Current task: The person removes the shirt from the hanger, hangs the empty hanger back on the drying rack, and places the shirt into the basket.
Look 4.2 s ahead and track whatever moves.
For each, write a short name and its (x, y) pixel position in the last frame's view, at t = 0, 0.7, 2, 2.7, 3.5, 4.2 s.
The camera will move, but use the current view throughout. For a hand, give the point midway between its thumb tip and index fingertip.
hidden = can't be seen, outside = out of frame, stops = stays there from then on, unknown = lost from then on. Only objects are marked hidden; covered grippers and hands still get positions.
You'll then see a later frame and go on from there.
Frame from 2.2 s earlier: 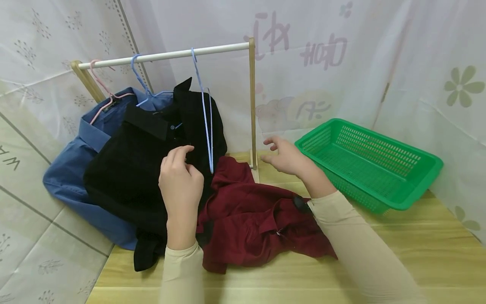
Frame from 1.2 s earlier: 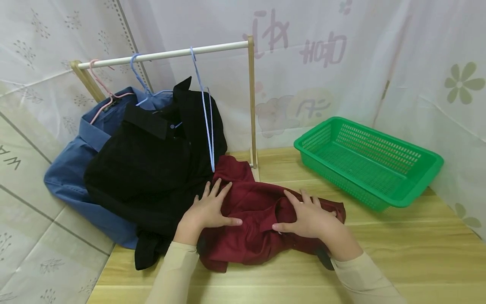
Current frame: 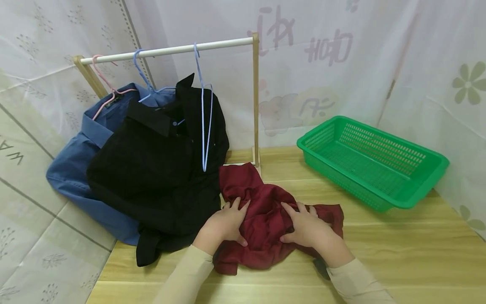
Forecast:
dark red shirt: (265, 220) (268, 220) (270, 227) (268, 223) (266, 196) hidden
left hand: (258, 223) (273, 211) (267, 230) (271, 220) (269, 199) unknown
right hand: (290, 222) (290, 220) (292, 223) (285, 220) (288, 201) unknown

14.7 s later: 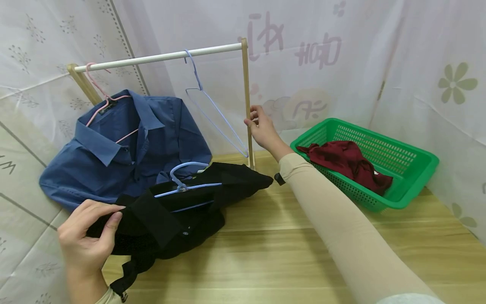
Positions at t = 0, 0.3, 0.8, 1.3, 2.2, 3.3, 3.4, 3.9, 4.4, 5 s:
black collared shirt: (173, 218) (179, 219) (184, 218) (190, 213) (195, 214) (212, 207) (214, 207) (227, 201) stops
blue plastic hanger: (182, 188) (190, 190) (194, 187) (202, 184) (208, 182) (223, 167) (225, 165) (237, 156) stops
left hand: (127, 209) (135, 208) (143, 204) (154, 202) (162, 199) (175, 189) (177, 187) (188, 179) stops
right hand: (255, 114) (255, 114) (257, 119) (255, 172) (278, 185) (301, 172) (304, 169) (319, 159) stops

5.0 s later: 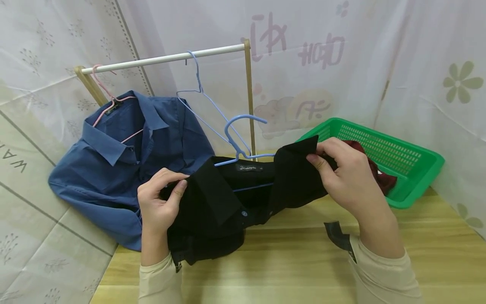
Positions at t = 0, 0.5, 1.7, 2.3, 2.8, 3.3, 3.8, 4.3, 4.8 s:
black collared shirt: (231, 201) (235, 204) (242, 221) (244, 224) stops
blue plastic hanger: (241, 157) (245, 161) (255, 188) (255, 192) (255, 196) (255, 198) (261, 196) (266, 198) (261, 196)
left hand: (194, 179) (200, 182) (216, 205) (220, 211) (221, 213) (222, 216) (224, 213) (227, 213) (221, 211)
right hand: (321, 160) (323, 165) (321, 196) (318, 202) (317, 205) (316, 208) (298, 192) (280, 200) (293, 195)

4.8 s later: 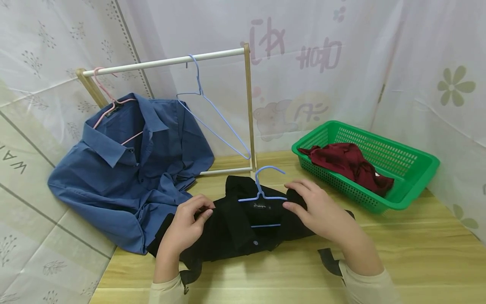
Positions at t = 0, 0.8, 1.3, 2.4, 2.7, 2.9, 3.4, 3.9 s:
blue plastic hanger: (260, 197) (265, 197) (261, 196) (261, 191) (264, 190) (270, 187) (270, 187) (273, 181)
left hand: (221, 212) (224, 213) (221, 211) (221, 208) (218, 205) (210, 204) (204, 200) (214, 197)
right hand: (292, 196) (278, 198) (287, 196) (290, 195) (295, 194) (300, 192) (302, 191) (304, 187)

